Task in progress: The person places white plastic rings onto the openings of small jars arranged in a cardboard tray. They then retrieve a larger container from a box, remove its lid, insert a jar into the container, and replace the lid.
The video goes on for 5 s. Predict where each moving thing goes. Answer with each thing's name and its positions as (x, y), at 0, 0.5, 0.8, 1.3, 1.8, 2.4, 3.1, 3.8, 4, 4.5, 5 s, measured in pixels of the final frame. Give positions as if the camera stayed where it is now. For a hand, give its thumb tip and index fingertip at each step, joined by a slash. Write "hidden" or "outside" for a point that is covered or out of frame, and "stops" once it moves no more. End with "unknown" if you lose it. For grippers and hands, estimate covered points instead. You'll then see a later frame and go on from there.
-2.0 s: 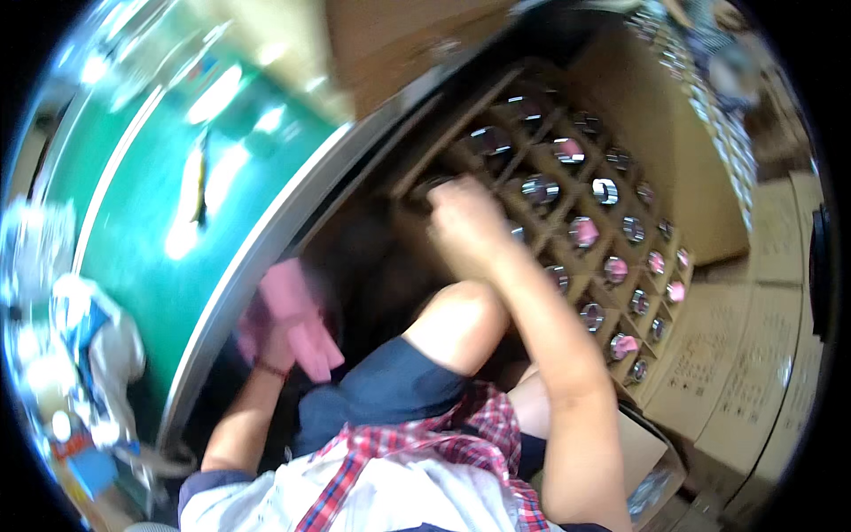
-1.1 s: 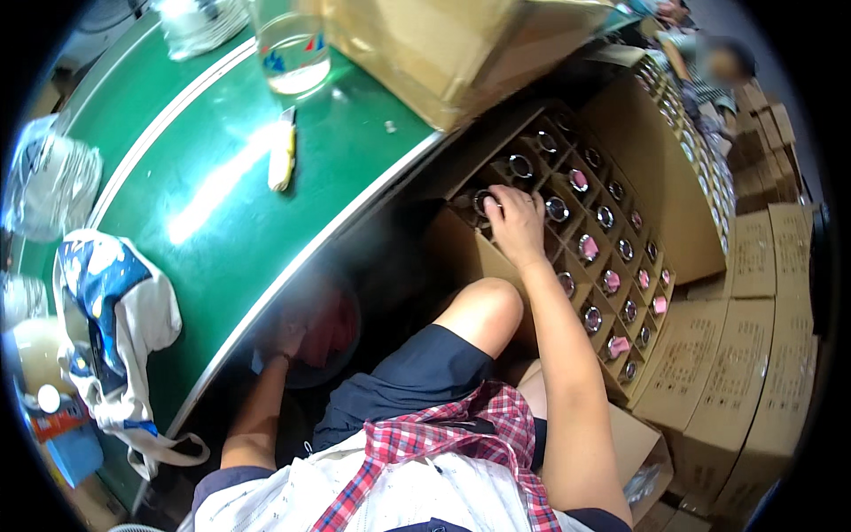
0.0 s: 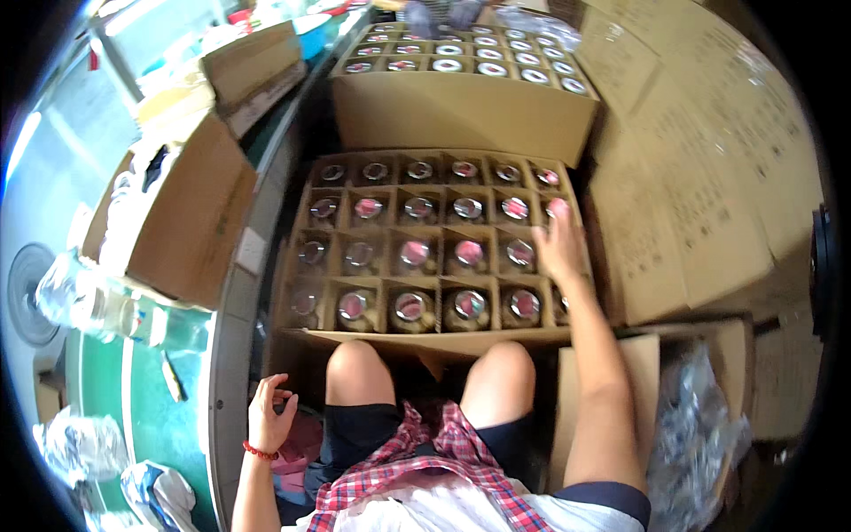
bunch of white plastic rings: hidden hidden hidden (150, 245) (139, 244) (109, 208) (154, 156) (424, 213) (419, 218) (429, 217) (434, 221)
white plastic ring: hidden hidden hidden hidden hidden hidden hidden (493, 195) (493, 195) (486, 193) (558, 176)
left hand: (292, 399)/(286, 378) (110, 267)/(96, 246) (122, 225)/(106, 204) (142, 246)/(126, 240) (130, 253)/(132, 228) (105, 219)/(96, 198) (143, 157)/(139, 126) (428, 223)/(422, 199) (423, 222)/(418, 201) (435, 229)/(426, 205) (442, 233)/(436, 212)
right hand: (539, 229)/(552, 211) (518, 254)/(525, 225) (508, 260)/(512, 250) (516, 263)/(518, 263) (512, 264)/(514, 264) (512, 262)/(514, 263) (485, 248)/(493, 221) (510, 266)/(514, 243) (520, 241)/(523, 220) (494, 216)/(493, 209) (563, 184)/(566, 181)

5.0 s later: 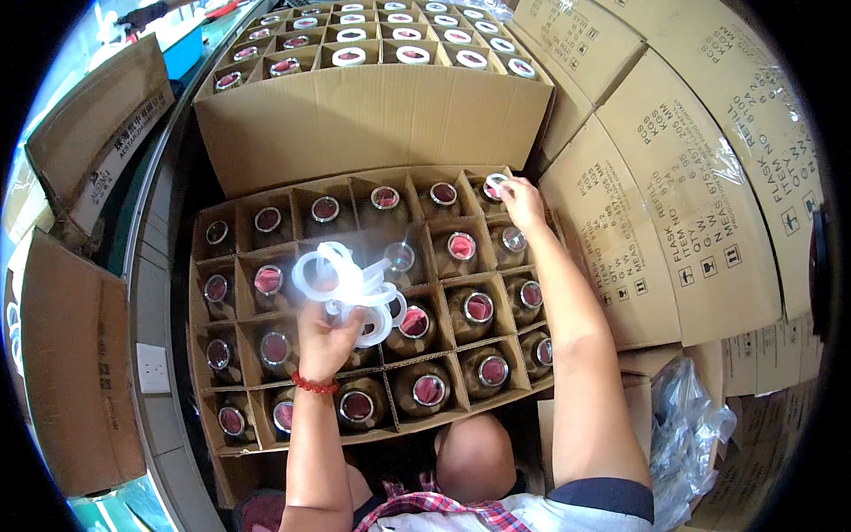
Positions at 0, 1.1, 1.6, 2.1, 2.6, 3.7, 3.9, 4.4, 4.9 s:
bunch of white plastic rings: (348, 290) (356, 290) (356, 288) (350, 293) (358, 287) (359, 289) (356, 287) (360, 290) (370, 300)
white plastic ring: hidden hidden hidden (300, 277) (439, 160) (436, 193) stops
white plastic ring: hidden hidden hidden hidden hidden hidden (325, 254) (352, 171) (387, 194)
white plastic ring: hidden hidden hidden hidden hidden hidden hidden (348, 242) (333, 208)
left hand: (363, 311)/(349, 282) (364, 311)/(347, 284) (364, 307)/(347, 280) (361, 304)/(344, 271) (362, 304)/(342, 280) (361, 304)/(343, 280) (360, 305)/(340, 275) (360, 305)/(329, 264) (365, 308)/(346, 276)
right hand: (501, 189)/(503, 184) (496, 200)/(498, 189) (484, 202)/(493, 183) (324, 302)/(322, 281) (450, 170)/(452, 166) (376, 222)/(375, 215) (337, 252)/(338, 242) (363, 169)/(361, 169) (394, 190)/(398, 183)

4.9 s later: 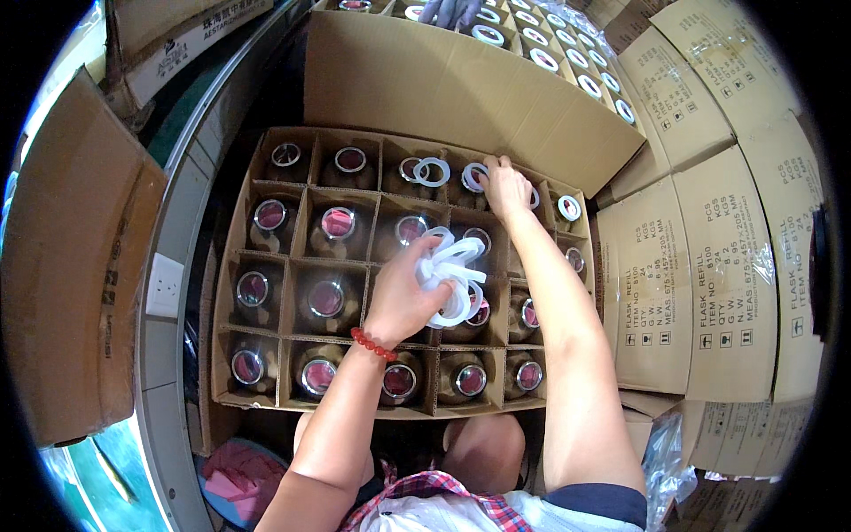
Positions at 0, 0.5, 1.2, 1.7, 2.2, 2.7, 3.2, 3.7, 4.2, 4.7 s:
bunch of white plastic rings: (449, 275) (455, 277) (447, 286) (424, 281) (423, 280) (424, 281) (428, 281) (410, 266) stops
left hand: (451, 283)/(438, 244) (455, 286)/(443, 247) (446, 295)/(433, 253) (423, 291)/(412, 246) (425, 289)/(412, 246) (426, 288)/(414, 247) (428, 289)/(415, 246) (407, 268)/(400, 228) (415, 272)/(411, 232) (413, 274)/(409, 231)
right hand: (485, 176)/(489, 171) (478, 194)/(479, 190) (496, 195)/(493, 187) (501, 191)/(493, 181) (494, 180)/(495, 172) (494, 181)/(496, 179) (483, 182)/(484, 176) (434, 189)/(436, 176) (434, 183)/(439, 176) (439, 161)/(442, 152)

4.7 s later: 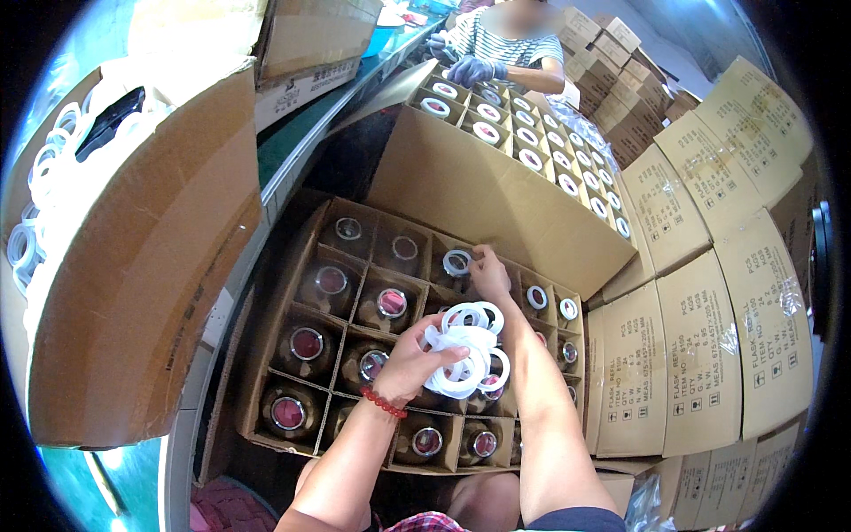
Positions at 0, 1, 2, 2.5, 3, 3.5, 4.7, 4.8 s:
bunch of white plastic rings: (464, 350) (465, 350) (443, 325) (438, 317) (446, 328) (454, 326) (434, 324) (438, 325)
white plastic ring: hidden hidden hidden hidden (440, 221) (415, 248) hidden hidden
left hand: (467, 351)/(461, 319) (466, 350)/(462, 318) (442, 327)/(432, 301) (439, 322)/(427, 296) (447, 329)/(438, 301) (450, 327)/(440, 300) (436, 328)/(430, 288) (439, 329)/(433, 288)
right hand: (470, 261)/(472, 254) (460, 282)/(458, 277) (455, 280)/(442, 261) (467, 275)/(455, 267) (447, 229)/(446, 223) (429, 270)/(423, 252) (361, 245)/(357, 233) (367, 246)/(362, 233)

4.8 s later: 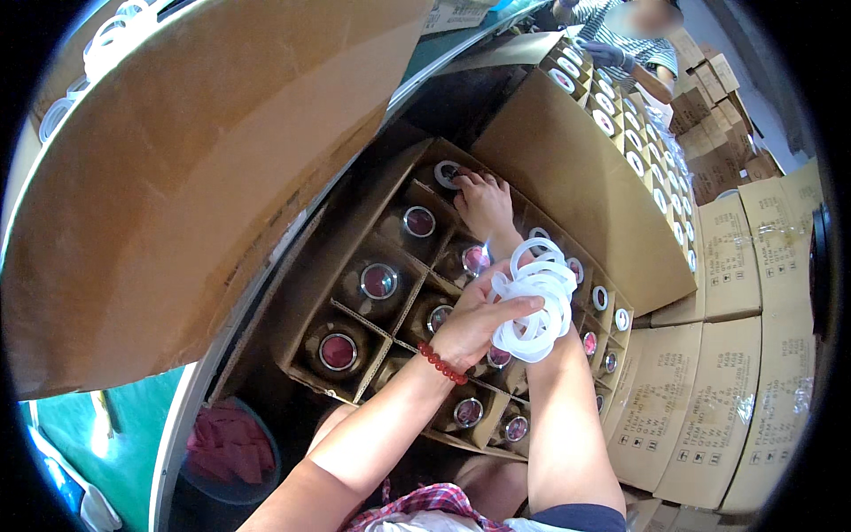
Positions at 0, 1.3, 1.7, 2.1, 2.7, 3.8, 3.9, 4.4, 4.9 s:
bunch of white plastic rings: (535, 301) (521, 286) (517, 283) (519, 284) (524, 296) (539, 315) (540, 317) (541, 315) (539, 310)
white plastic ring: hidden hidden hidden hidden (526, 253) (428, 225) (430, 225) (418, 217) (419, 219)
left hand: (539, 305)/(537, 261) (526, 290)/(517, 251) (525, 287)/(514, 249) (524, 287)/(515, 252) (528, 294)/(520, 262) (545, 319)/(548, 270) (546, 319)/(550, 271) (547, 317)/(548, 270) (544, 310)/(543, 267)
right hand: (462, 195)/(459, 181) (453, 181)/(453, 164) (457, 178)/(462, 165) (465, 193)/(465, 176) (533, 250)/(528, 243) (436, 249)/(432, 232) (439, 248)/(432, 233) (432, 234)/(420, 221) (436, 230)/(414, 213)

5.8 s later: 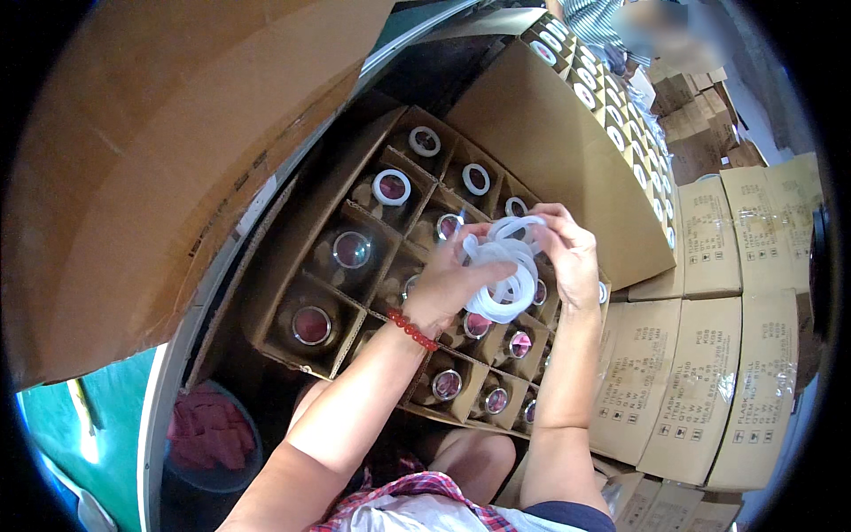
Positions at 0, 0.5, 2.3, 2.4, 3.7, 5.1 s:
bunch of white plastic rings: (500, 275) (525, 334) (465, 240) (466, 240) (471, 244) (463, 233)
white plastic ring: (521, 227) (452, 227) hidden hidden hidden hidden
white plastic ring: hidden hidden (512, 283) (512, 283) (512, 283) (499, 258)
left hand: (513, 269)/(501, 233) (536, 336)/(542, 298) (464, 218)/(466, 203) (464, 217)/(465, 203) (469, 220)/(472, 207) (449, 212)/(457, 201)
right hand: (543, 229)/(533, 217) (454, 252)/(455, 237) (537, 311)/(541, 300) (537, 312)/(541, 301) (539, 311)/(537, 296) (502, 278)/(503, 261)

